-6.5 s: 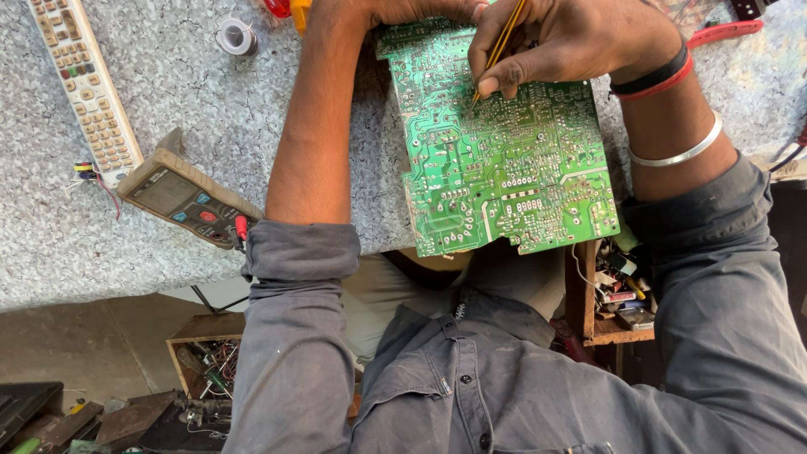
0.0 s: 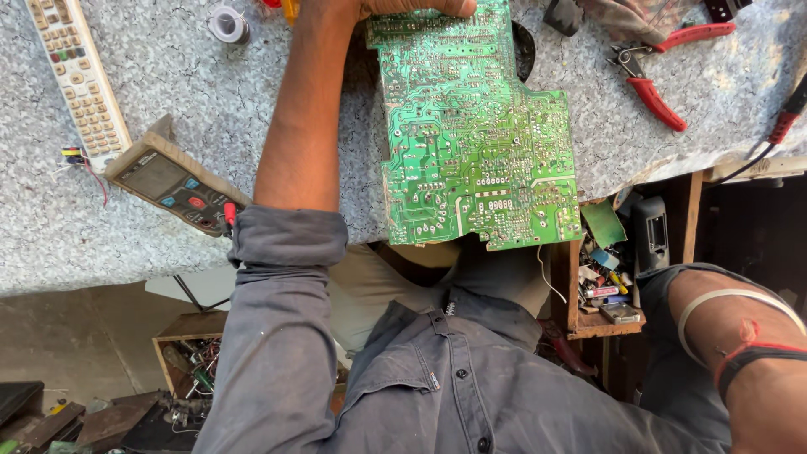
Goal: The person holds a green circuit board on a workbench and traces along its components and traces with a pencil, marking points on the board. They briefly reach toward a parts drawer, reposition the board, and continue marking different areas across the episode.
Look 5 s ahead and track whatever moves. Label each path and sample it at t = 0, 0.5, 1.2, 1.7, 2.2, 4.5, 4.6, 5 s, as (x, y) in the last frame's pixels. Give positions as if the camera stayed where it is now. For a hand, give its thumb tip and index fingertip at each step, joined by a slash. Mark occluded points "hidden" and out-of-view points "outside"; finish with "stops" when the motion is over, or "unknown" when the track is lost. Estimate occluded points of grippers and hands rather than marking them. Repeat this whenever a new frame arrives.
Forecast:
yellow pencil-like tweezers: hidden hidden (662, 176) (630, 92) (649, 100) (619, 119) (618, 118) (607, 112)

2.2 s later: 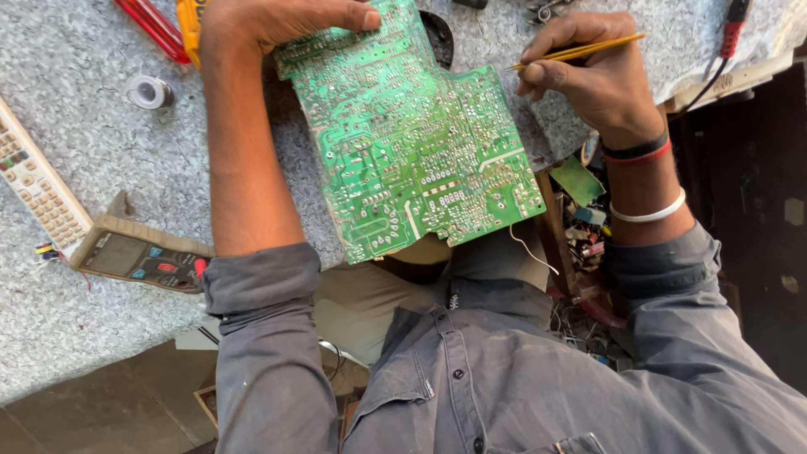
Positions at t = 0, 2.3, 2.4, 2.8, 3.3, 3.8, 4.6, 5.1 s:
green circuit board: (406, 132) hidden (409, 133) (407, 130) (407, 136) (408, 135) (369, 107) (355, 102)
yellow pencil-like tweezers: (577, 52) (555, 79) (553, 78) (541, 75) (542, 67) (550, 64) (520, 130) (504, 126)
right hand: (532, 70)/(532, 66) (519, 86)/(512, 88) (517, 85)/(510, 87) (509, 80)/(500, 82) (498, 79)/(492, 59) (507, 56)/(488, 40) (484, 120)/(459, 99) (460, 121)/(451, 85)

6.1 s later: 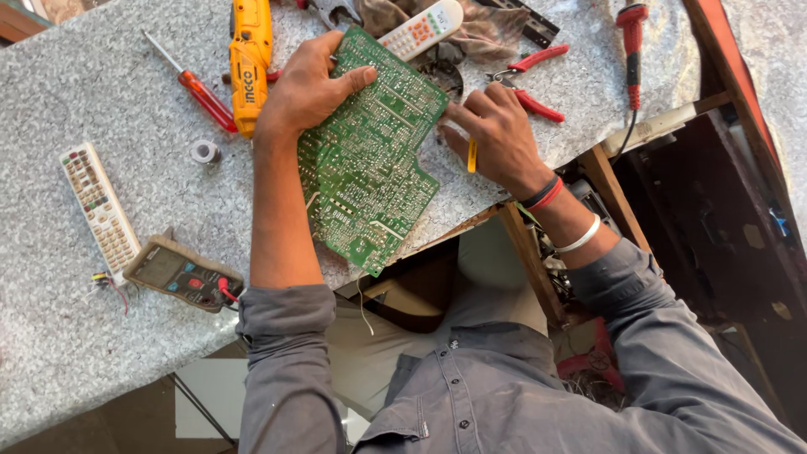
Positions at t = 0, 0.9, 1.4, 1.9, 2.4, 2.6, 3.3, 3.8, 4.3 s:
yellow pencil-like tweezers: (473, 151) (455, 122) (426, 135) (427, 139) (427, 150) (427, 153) (430, 149) (425, 153) (431, 145)
left hand: (378, 75)/(363, 60) (370, 79)/(348, 35) (363, 65)/(335, 30) (365, 65)/(342, 28) (374, 66)/(355, 40) (373, 67)/(353, 39) (374, 69)/(347, 33) (374, 69)/(349, 35) (375, 67)/(344, 29)
right hand: (446, 126)/(447, 101) (453, 129)/(445, 109) (438, 144)/(412, 120) (436, 147)/(423, 133) (432, 155)/(425, 147) (431, 156)/(427, 147) (445, 157)/(426, 143) (441, 155)/(421, 144) (442, 150)/(429, 138)

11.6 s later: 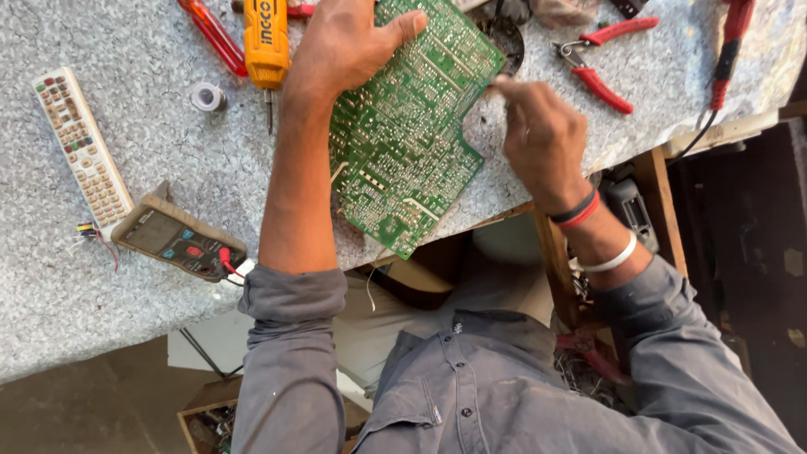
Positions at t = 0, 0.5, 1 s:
right hand: (508, 96)/(500, 84) (511, 90)/(505, 80) (517, 89)/(518, 77)

